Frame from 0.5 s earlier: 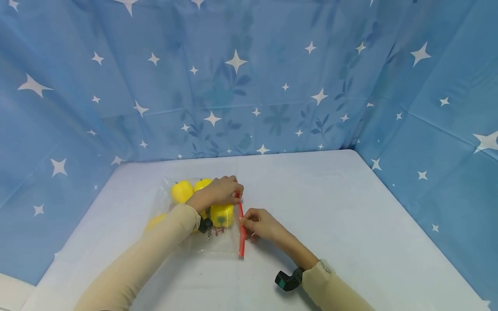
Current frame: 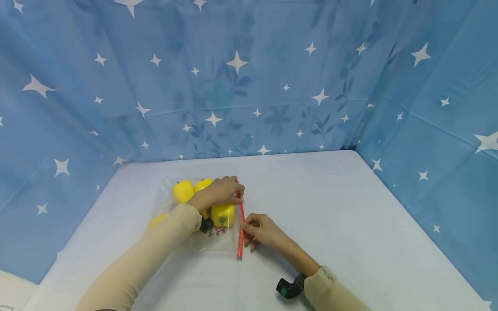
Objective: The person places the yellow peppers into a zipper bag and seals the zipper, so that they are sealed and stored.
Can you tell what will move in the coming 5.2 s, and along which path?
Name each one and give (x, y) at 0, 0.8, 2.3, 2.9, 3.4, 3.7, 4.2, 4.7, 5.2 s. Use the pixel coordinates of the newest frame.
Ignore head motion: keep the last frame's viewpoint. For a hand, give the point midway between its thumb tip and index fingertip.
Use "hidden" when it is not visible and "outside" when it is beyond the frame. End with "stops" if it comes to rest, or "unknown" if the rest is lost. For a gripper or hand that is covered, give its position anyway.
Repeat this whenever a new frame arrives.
left hand: (244, 202) (244, 203) (244, 219) (245, 219) (243, 220) (243, 220) (247, 220) (246, 219) (249, 214)

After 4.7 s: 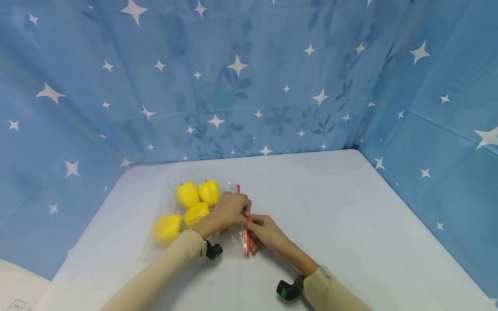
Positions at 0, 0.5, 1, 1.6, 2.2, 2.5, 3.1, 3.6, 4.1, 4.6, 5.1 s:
left hand: (248, 217) (251, 212) (247, 214) (244, 206) (244, 210) (243, 211) (246, 210) stops

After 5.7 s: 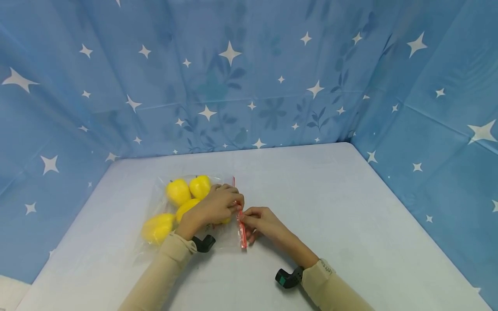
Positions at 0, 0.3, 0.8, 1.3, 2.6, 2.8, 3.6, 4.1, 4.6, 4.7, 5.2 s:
left hand: (243, 209) (244, 206) (242, 231) (243, 237) (250, 203) (251, 206) (247, 208) (247, 207) (246, 204) (245, 204) (246, 210)
right hand: (242, 222) (244, 222) (246, 218) (248, 216) (251, 215) (250, 215) (251, 216) (251, 216) (253, 219) stops

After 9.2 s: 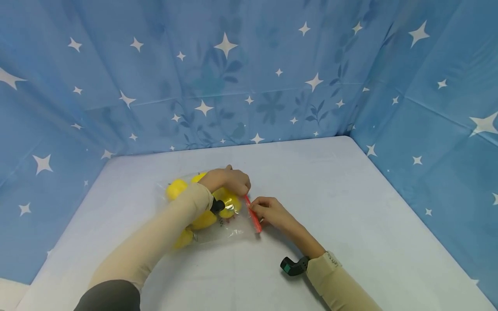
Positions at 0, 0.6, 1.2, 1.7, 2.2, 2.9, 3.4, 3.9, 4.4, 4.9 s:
left hand: (245, 195) (250, 200) (248, 199) (248, 198) (248, 198) (248, 197) (252, 197) (253, 204) (249, 203) (250, 200)
right hand: (254, 210) (254, 210) (255, 214) (255, 214) (257, 217) (258, 214) (258, 212) (258, 212) (257, 211) (262, 218)

